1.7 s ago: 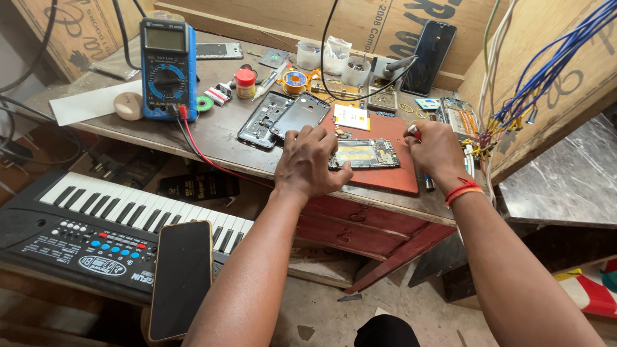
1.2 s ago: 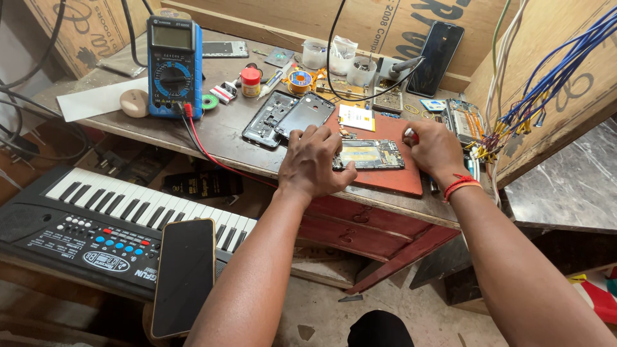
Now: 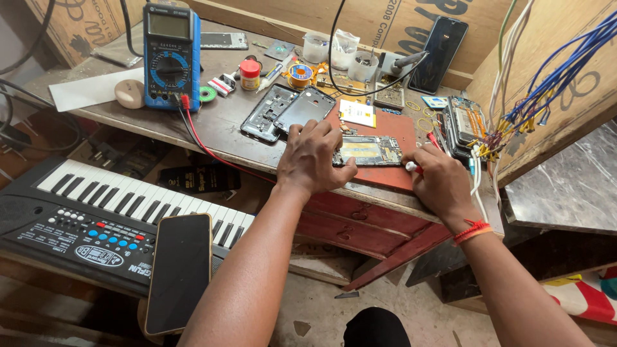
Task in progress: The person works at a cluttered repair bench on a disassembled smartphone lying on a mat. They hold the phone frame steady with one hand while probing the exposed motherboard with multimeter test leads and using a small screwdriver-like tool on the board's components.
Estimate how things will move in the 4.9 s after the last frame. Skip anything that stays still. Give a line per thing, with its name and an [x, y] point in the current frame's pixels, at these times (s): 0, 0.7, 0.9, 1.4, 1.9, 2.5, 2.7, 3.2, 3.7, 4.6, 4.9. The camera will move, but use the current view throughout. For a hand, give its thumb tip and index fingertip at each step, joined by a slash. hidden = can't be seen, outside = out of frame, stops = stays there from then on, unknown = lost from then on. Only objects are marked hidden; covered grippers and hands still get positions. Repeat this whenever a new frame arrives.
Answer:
small red screwdriver with white cap: [415, 168] [419, 171] [418, 173] [443, 131] [441, 143] [441, 147] [441, 147] [439, 147] [425, 139] stops
right hand: [418, 167]/[407, 161] [412, 169]/[407, 163] [412, 167]/[408, 158] [446, 132]/[455, 115] [442, 136]/[466, 135] [446, 136]/[468, 138] [446, 137]/[468, 138] [441, 136]/[465, 136] [431, 136]/[446, 124] [426, 129]/[448, 120] [427, 128]/[446, 121]

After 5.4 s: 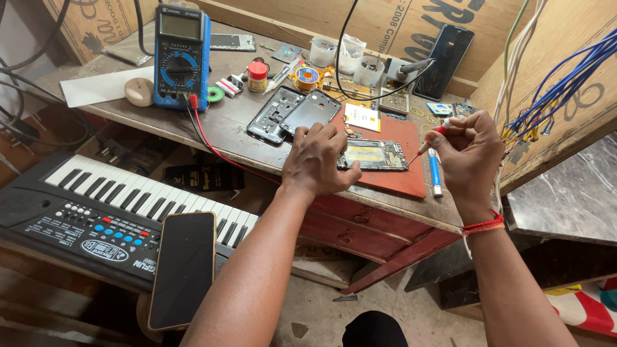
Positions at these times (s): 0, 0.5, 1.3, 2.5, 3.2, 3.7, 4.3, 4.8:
small red screwdriver with white cap: [431, 141] [425, 137] [417, 131] [401, 134] [399, 132] [400, 133] [396, 135] [402, 133]
right hand: [431, 130]/[452, 128] [415, 141]/[422, 137] [405, 136]/[408, 140] [387, 139]/[389, 137] stops

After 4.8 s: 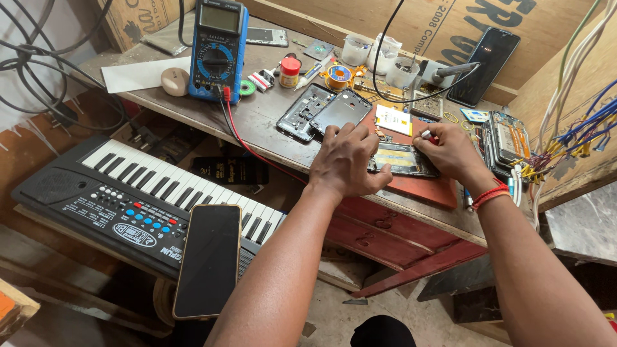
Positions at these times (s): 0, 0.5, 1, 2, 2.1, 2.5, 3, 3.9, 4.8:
small red screwdriver with white cap: [430, 138] [429, 140] [433, 139] [448, 122] [448, 122] [444, 122] [444, 114] [445, 113] [440, 110]
right hand: [416, 141]/[419, 140] [415, 143]/[416, 139] [416, 140]/[419, 139] [466, 107]/[478, 108] [465, 104]/[479, 103] [460, 104]/[474, 102] [442, 108]/[461, 95] [436, 110]/[463, 96] [434, 113]/[458, 92]

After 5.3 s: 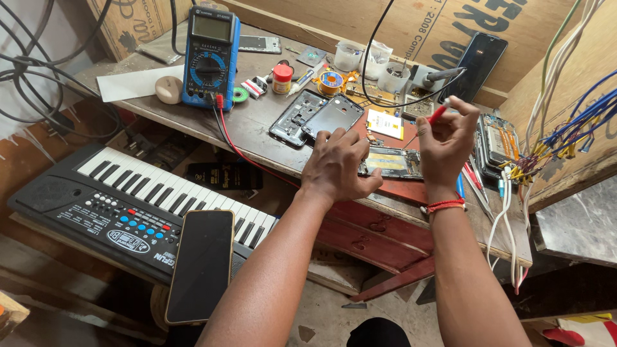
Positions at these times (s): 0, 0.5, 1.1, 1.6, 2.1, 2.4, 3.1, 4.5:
small red screwdriver with white cap: [432, 120] [429, 120] [490, 113] [438, 142] [426, 145] [428, 142] [412, 160] [432, 161]
left hand: [376, 172]/[360, 159] [375, 172]/[360, 158] [364, 171]/[351, 156] [363, 170]/[342, 175] [364, 170]/[342, 175] [365, 169]/[343, 175] [370, 169]/[347, 174] [371, 169]/[350, 176]
right hand: [419, 119]/[447, 104] [415, 118]/[445, 101] [475, 112]/[495, 92] [427, 151]/[430, 146] [423, 152]/[425, 145] [424, 146]/[425, 141] [406, 162]/[408, 158] [421, 161]/[415, 148]

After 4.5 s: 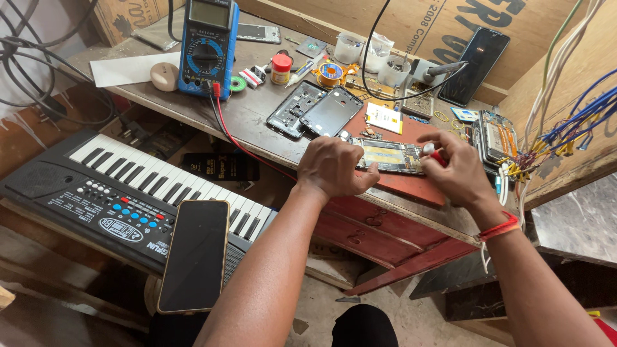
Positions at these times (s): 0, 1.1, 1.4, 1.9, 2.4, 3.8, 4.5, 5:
small red screwdriver with white cap: [435, 155] [440, 135] [440, 135] [440, 135] [434, 129] [432, 132] [436, 133] [538, 154]
left hand: [373, 163]/[351, 170] [372, 163]/[349, 170] [372, 162]/[348, 171] [371, 164]/[349, 170] [373, 163]/[350, 170] [374, 164]/[351, 172] [373, 163]/[351, 167] [373, 165]/[365, 137]
right hand: [424, 155]/[418, 143] [448, 123]/[464, 112] [447, 123]/[464, 114] [447, 124]/[463, 113] [438, 126]/[451, 108] [424, 133]/[446, 108] [432, 130]/[457, 113] [525, 141]/[539, 131]

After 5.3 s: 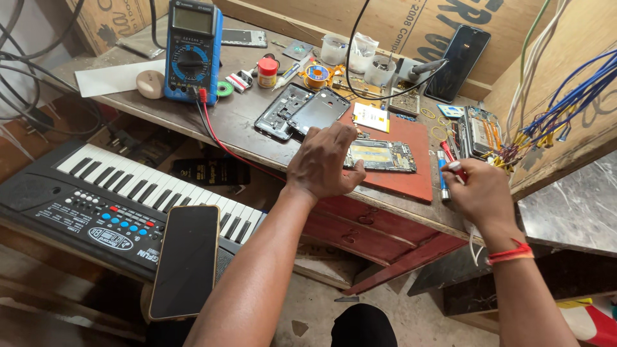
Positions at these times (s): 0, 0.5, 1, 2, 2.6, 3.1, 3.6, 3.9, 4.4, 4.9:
small red screwdriver with white cap: [457, 172] [447, 166] [430, 178] [435, 185] [438, 181] [439, 181] [436, 182] [435, 184] [449, 180] [457, 179]
left hand: [357, 162]/[353, 137] [345, 146]/[354, 132] [350, 145]/[362, 132] [333, 133]/[340, 116] [313, 121]/[317, 103] [311, 119]/[317, 103] [311, 120]/[317, 105] [313, 120]/[318, 105] [347, 143]/[344, 127] [367, 180]/[359, 133]
right hand: [444, 173]/[449, 168] [443, 169]/[448, 167] [419, 177]/[431, 177] [425, 183]/[424, 182] [427, 175]/[432, 175] [428, 178]/[430, 176] [423, 181]/[429, 181] [423, 181]/[432, 182] [441, 176]/[449, 174] [449, 170]/[454, 172]

